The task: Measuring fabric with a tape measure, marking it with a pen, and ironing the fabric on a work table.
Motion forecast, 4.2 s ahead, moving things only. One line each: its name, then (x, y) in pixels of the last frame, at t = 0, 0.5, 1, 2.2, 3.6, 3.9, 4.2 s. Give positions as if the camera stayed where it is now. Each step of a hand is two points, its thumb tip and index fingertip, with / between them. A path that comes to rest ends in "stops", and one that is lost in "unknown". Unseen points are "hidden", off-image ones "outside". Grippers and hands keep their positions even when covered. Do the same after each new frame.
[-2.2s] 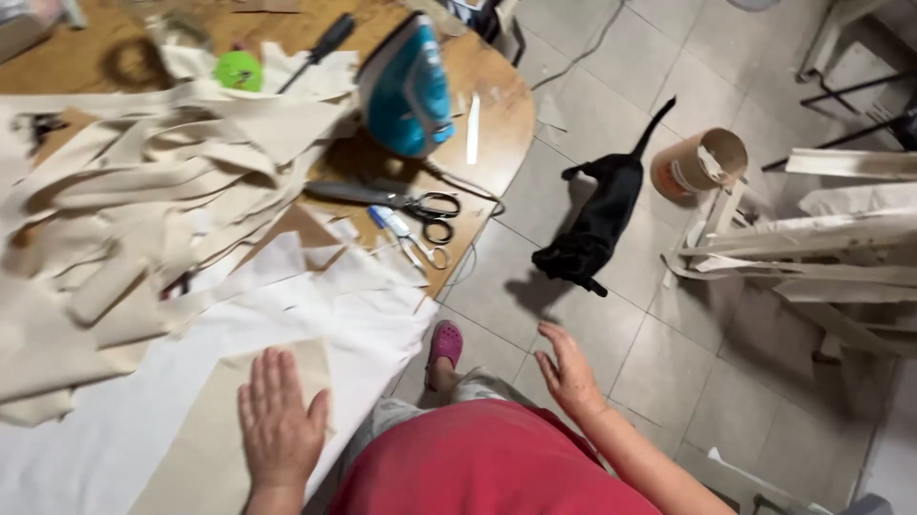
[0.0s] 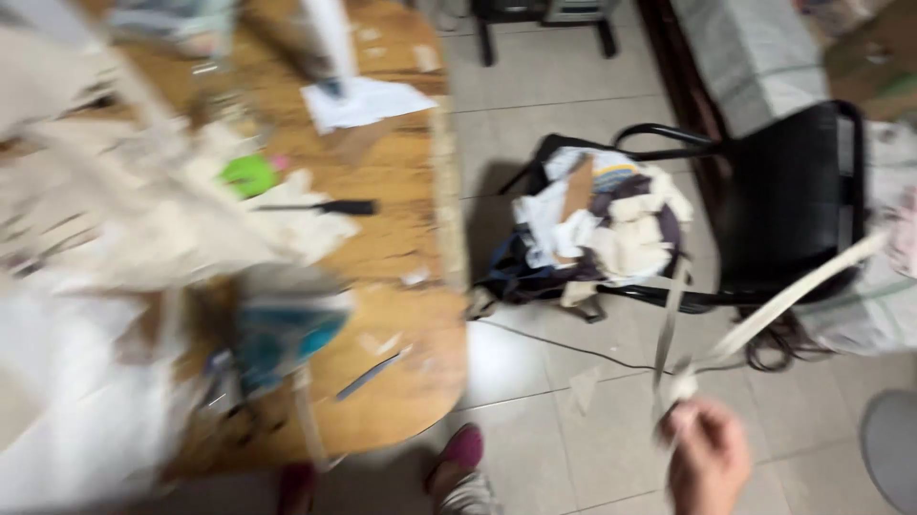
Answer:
green and white tape measure: (685, 381) outside outside outside outside stops

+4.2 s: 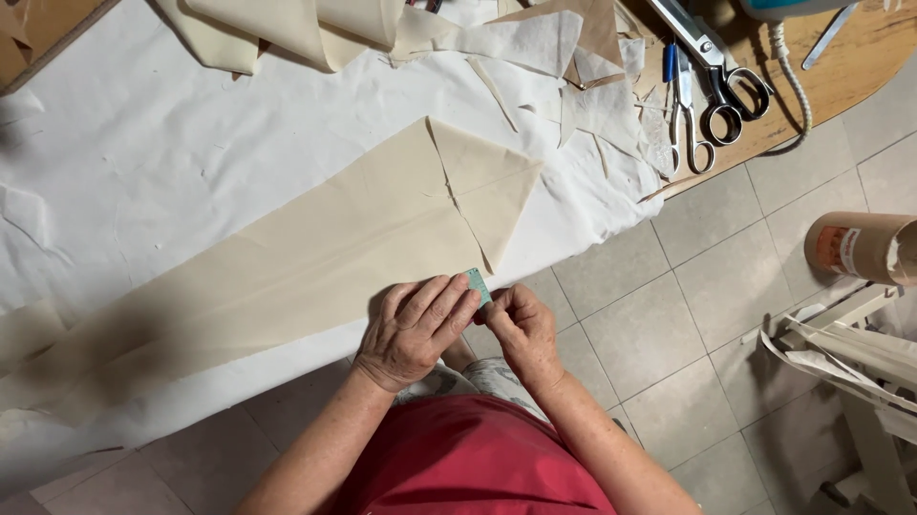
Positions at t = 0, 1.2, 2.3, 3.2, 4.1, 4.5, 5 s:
green and white tape measure: (479, 288) (481, 295) (482, 291) (576, 426) (593, 420) (503, 408) (493, 449)
left hand: (460, 314)/(474, 295) (453, 315)/(474, 299) (452, 321)/(472, 304) (521, 445)/(513, 422) (509, 430)/(507, 430) (503, 445)/(505, 405) (511, 476)/(522, 431)
right hand: (482, 302)/(484, 315) (476, 316)/(491, 304) (485, 301)/(474, 309) (666, 430)/(678, 395) (566, 434)/(561, 370) (535, 402)/(535, 385) (501, 447)/(506, 366)

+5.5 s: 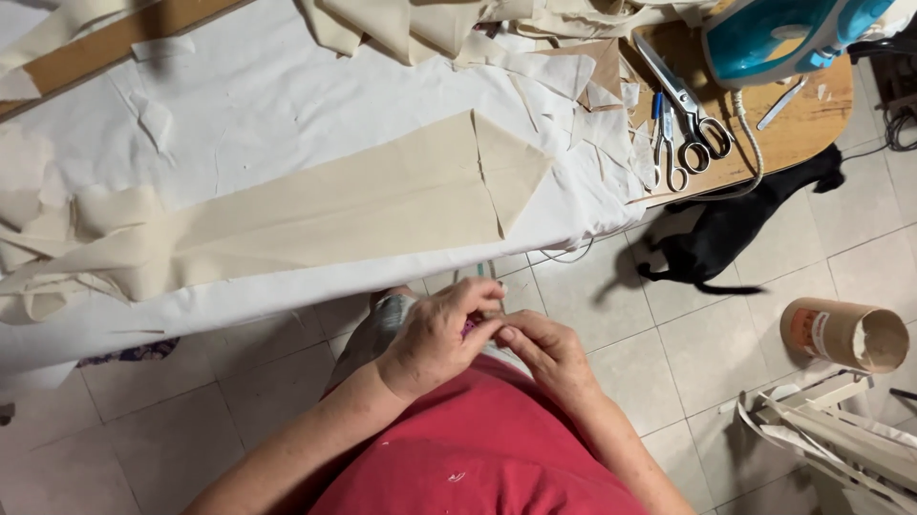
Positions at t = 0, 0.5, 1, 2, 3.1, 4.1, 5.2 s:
green and white tape measure: (484, 315) (478, 247) (483, 243) (490, 251) hidden (483, 233) (477, 229)
slim marking pen: hidden hidden hidden hidden hidden (573, 186) (535, 215)
left hand: (499, 318)/(501, 289) (455, 234)/(467, 227) (462, 242)/(479, 233) (468, 253)/(485, 241) (467, 230)/(490, 223) (469, 241)/(477, 235) (465, 241)/(465, 241)
right hand: (493, 328)/(485, 326) (472, 257)/(469, 268) (475, 259)/(472, 271) (505, 253)/(503, 254) outside (542, 186)/(540, 183) (523, 214)/(516, 211)

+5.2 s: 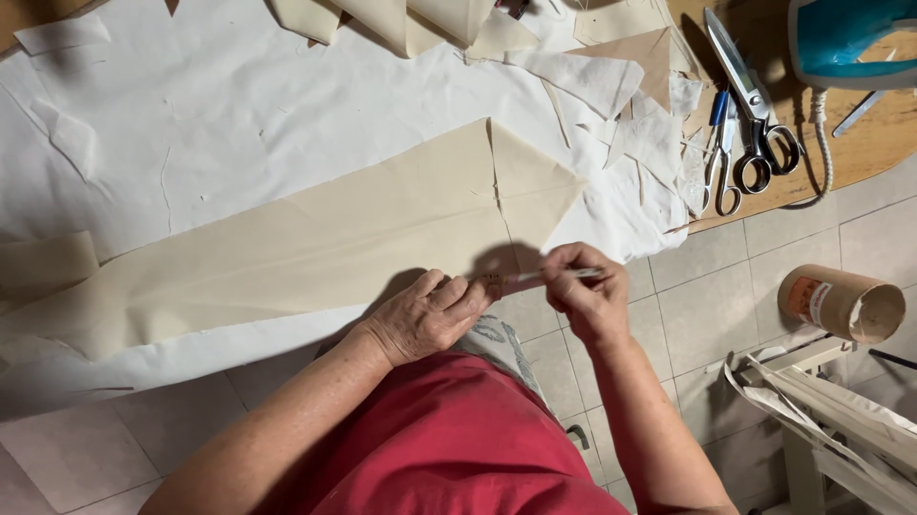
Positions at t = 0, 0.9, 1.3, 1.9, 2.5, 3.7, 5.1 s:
green and white tape measure: (491, 283) (488, 281) hidden hidden (507, 295) (330, 330) (298, 323)
slim marking pen: (562, 273) (541, 277) (541, 277) (545, 276) (525, 305) (367, 357) (346, 346)
left hand: (477, 301)/(476, 297) (479, 302)/(481, 294) (483, 309)/(489, 296) (487, 315)/(496, 300) (493, 316)/(507, 306) (261, 368)/(268, 353) (263, 354)/(279, 328)
right hand: (547, 273)/(538, 264) (508, 273)/(501, 273) (515, 271)/(508, 274) (521, 272)/(512, 275) (512, 310)/(505, 286) (331, 346)/(335, 343) (303, 336)/(307, 345)

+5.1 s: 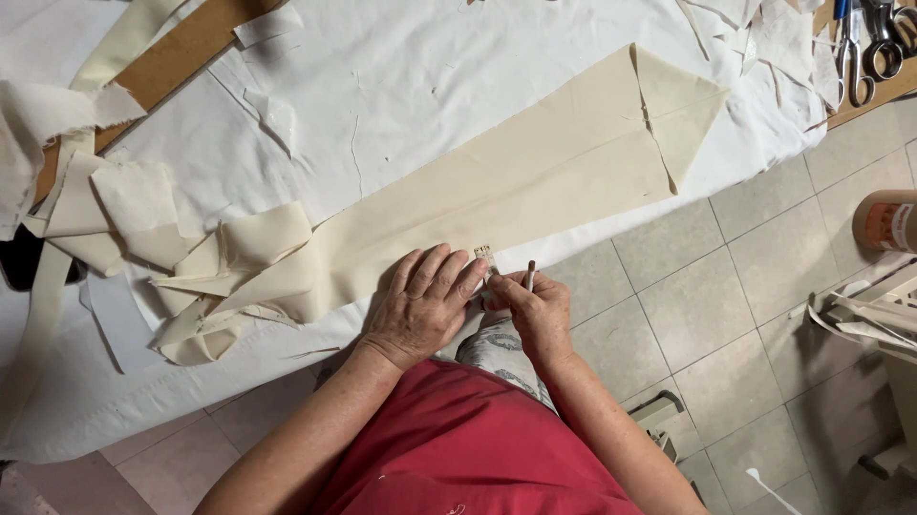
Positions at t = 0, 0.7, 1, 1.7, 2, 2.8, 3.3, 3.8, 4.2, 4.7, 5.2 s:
green and white tape measure: (486, 262) (474, 267) (470, 268) (474, 265) (481, 269) (499, 277) (491, 271) (482, 275) (553, 297) (560, 300) (542, 298)
slim marking pen: (529, 279) (549, 246) (535, 243) (527, 244) (521, 244) (690, 249) (731, 131) (727, 127) outside outside outside
long tie-shaped beige fabric: (458, 193) (458, 193) (458, 193) (458, 193) (458, 193) (458, 193) (460, 199) (461, 196) (511, 178) stops
left hand: (461, 293)/(481, 262) (457, 294)/(477, 269) (456, 292)/(477, 268) (459, 292)/(477, 269) (463, 296)/(473, 278) (502, 304)/(491, 269) (491, 268)/(489, 254) (480, 268)/(481, 261) (549, 285)/(542, 283) (560, 294)/(557, 286) (538, 301)/(536, 296)
right hand: (487, 277)/(490, 285) (514, 240)/(511, 241) (500, 238)/(502, 244) (496, 240)/(496, 240) (495, 241)/(495, 237) (679, 224)/(673, 209) (710, 126)/(739, 108) (721, 127)/(741, 100) outside outside outside

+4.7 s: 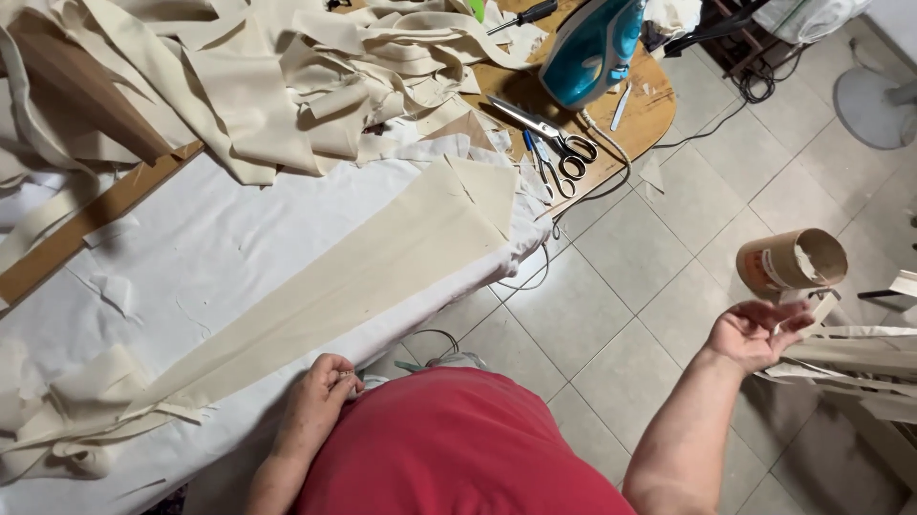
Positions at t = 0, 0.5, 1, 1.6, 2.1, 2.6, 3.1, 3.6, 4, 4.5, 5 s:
green and white tape measure: (354, 386) (338, 388) (321, 405) (302, 433) (290, 424) (285, 426) (289, 395) (323, 351) (326, 348) (325, 347) (319, 345)
slim marking pen: (811, 315) (800, 332) (519, 228) (530, 196) (564, 179) (333, 379) (334, 386) (365, 370) (367, 367) (366, 365) (373, 346)
long tie-shaped beige fabric: (322, 296) (322, 296) (337, 299) (342, 298) (387, 274) (379, 281) stops
left hand: (350, 381)/(352, 375) (333, 391)/(333, 387) (314, 408)/(311, 401) (300, 422)/(294, 415) (292, 409)/(284, 410) (280, 413)/(277, 410) (277, 383)/(269, 379) (300, 369)/(305, 347) (303, 371)/(310, 346) (315, 372)/(314, 346) (316, 377)/(319, 361)
right hand: (809, 333)/(805, 309) (847, 362)/(826, 322) (495, 219)/(514, 214) (514, 202)/(538, 191) (557, 182)/(567, 169) (316, 392)/(307, 374) (307, 399)/(320, 388) (341, 364)/(360, 357) (344, 364)/(361, 358) (346, 365)/(359, 361) (341, 335)/(337, 322)

